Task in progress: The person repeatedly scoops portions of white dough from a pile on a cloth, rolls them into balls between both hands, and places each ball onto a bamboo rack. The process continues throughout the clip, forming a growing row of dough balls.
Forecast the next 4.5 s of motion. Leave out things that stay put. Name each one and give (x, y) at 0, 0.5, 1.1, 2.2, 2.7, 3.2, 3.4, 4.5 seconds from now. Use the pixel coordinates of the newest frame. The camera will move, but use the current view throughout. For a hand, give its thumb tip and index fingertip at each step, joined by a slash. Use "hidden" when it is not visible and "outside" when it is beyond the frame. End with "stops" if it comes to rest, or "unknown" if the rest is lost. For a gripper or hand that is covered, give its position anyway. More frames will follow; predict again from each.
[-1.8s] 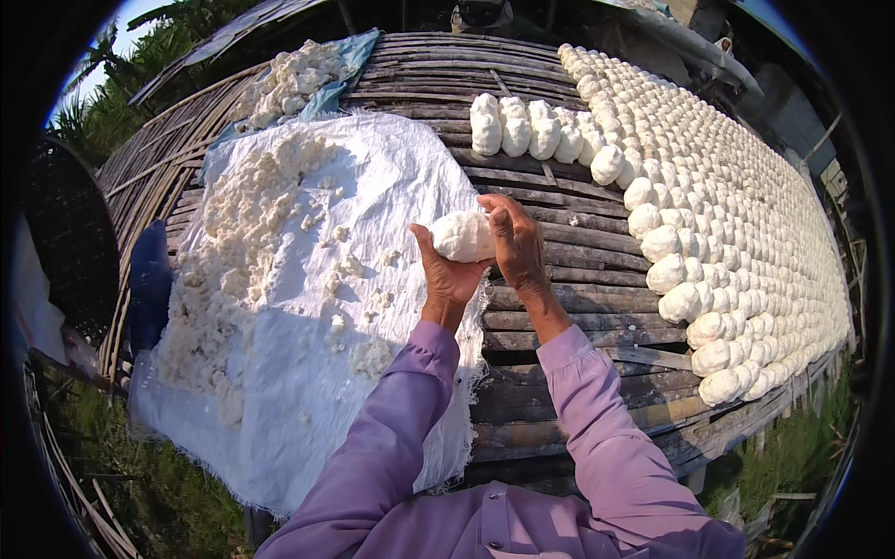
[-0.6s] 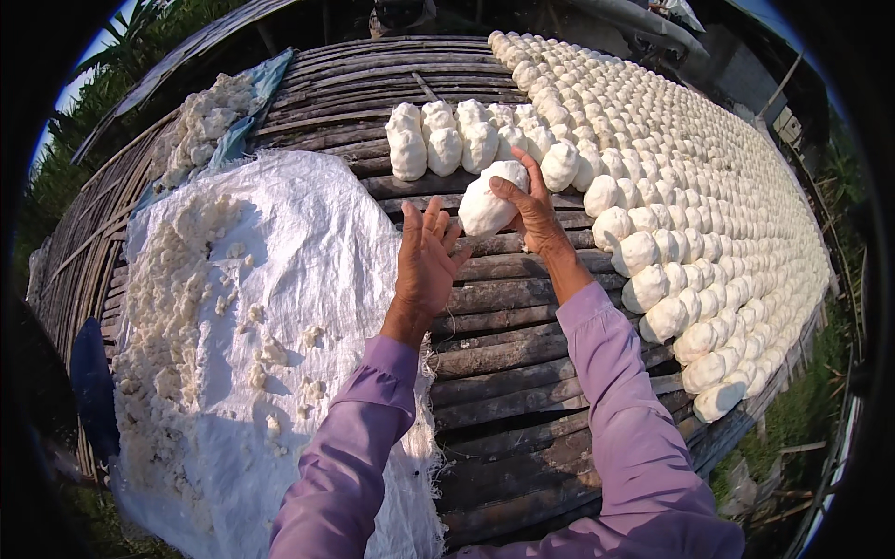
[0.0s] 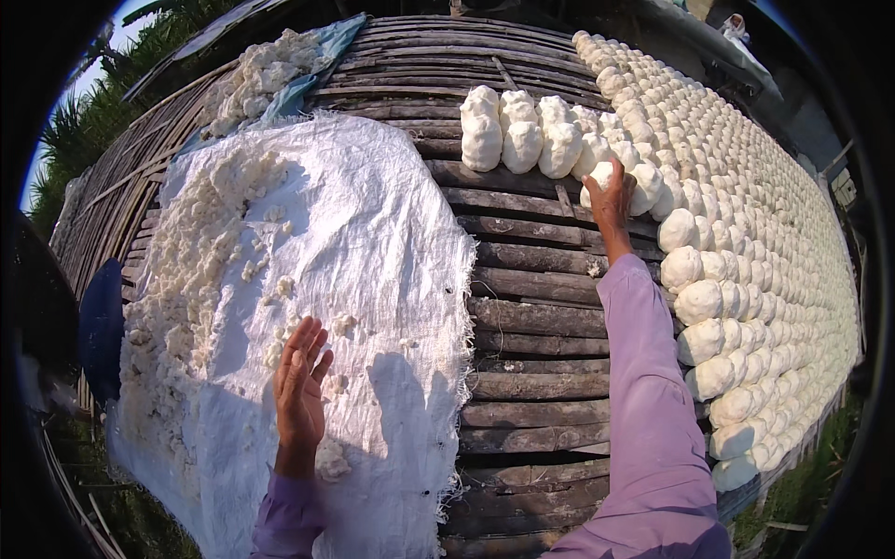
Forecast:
white dough ball: hidden hidden hidden (198, 455) (143, 424) (163, 417) (164, 397) (174, 424)
left hand: (297, 354)/(307, 319) (211, 455)/(208, 428) (131, 436)/(141, 413) (152, 464)/(176, 437) (130, 430)/(145, 397) (142, 409)/(153, 378) (146, 414)/(167, 379) (154, 437)/(194, 385)
right hand: (584, 176)/(611, 156) (390, 216)/(395, 208) (126, 403)/(131, 372) (180, 448)/(180, 424) (106, 423)/(119, 398) (118, 401)/(126, 373) (139, 385)/(150, 376) (154, 413)/(157, 384)

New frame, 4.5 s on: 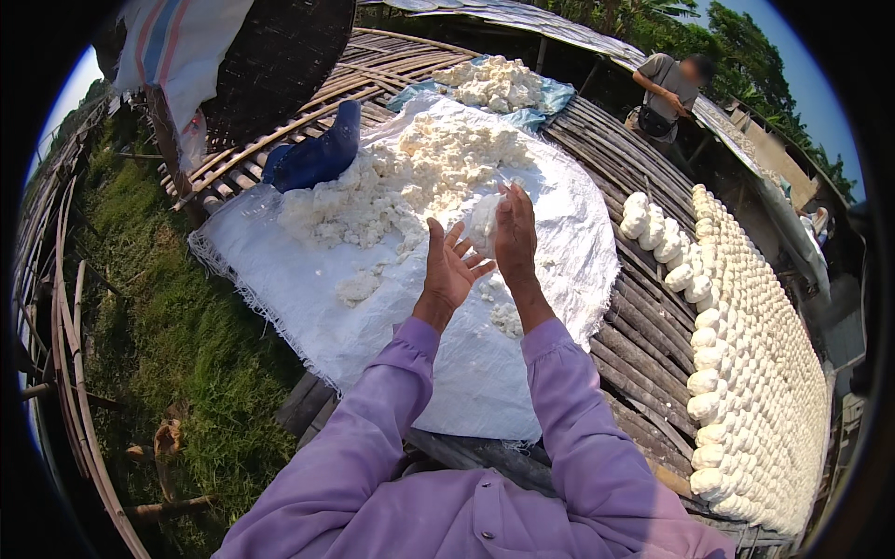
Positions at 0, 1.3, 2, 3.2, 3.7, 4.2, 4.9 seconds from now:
white dough ball: (484, 224) (549, 285) (583, 288) (616, 248) (632, 253) (672, 265) (667, 264)
left hand: (427, 221)/(475, 221) (525, 259)/(553, 263) (548, 263)/(577, 271) (585, 228)/(607, 242) (608, 229)/(626, 252) (601, 216)/(598, 225) (420, 236)/(413, 238)
right hand: (500, 206)/(492, 197) (617, 255)/(599, 234) (608, 259)/(587, 266) (653, 250)/(634, 239) (640, 250)/(647, 244) (670, 257)/(688, 263) (525, 226)/(515, 226)

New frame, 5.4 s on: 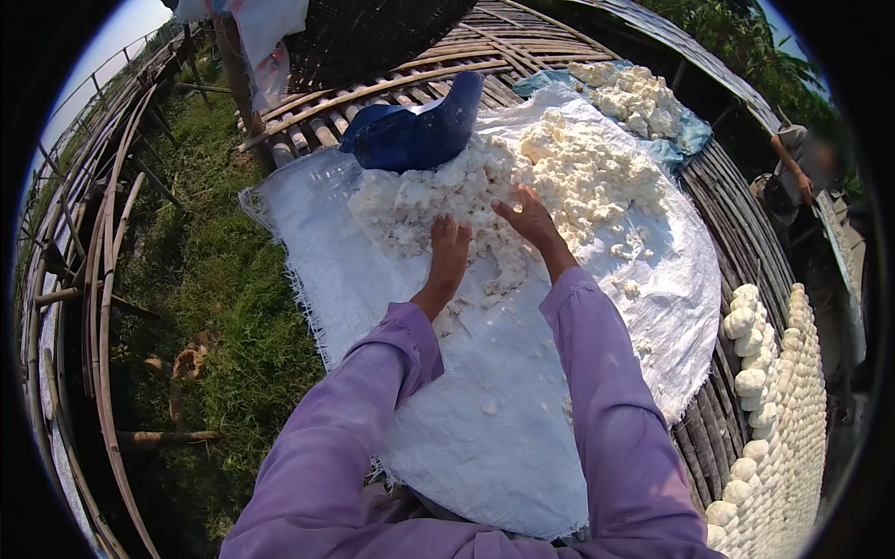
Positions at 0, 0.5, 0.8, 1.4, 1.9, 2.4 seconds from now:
white dough ball: hidden (490, 254) (481, 271) (502, 252) (629, 285) (632, 328)
left hand: (464, 222)/(449, 211) (468, 216)/(489, 224) (467, 231)/(482, 240) (465, 220)/(504, 222) (525, 253)/(545, 264) (522, 308)/(542, 307)
right hand: (489, 206)/(521, 188) (483, 242)/(496, 217) (473, 290)/(484, 250) (525, 241)/(535, 227) (642, 255)/(632, 261) (628, 307)/(633, 299)

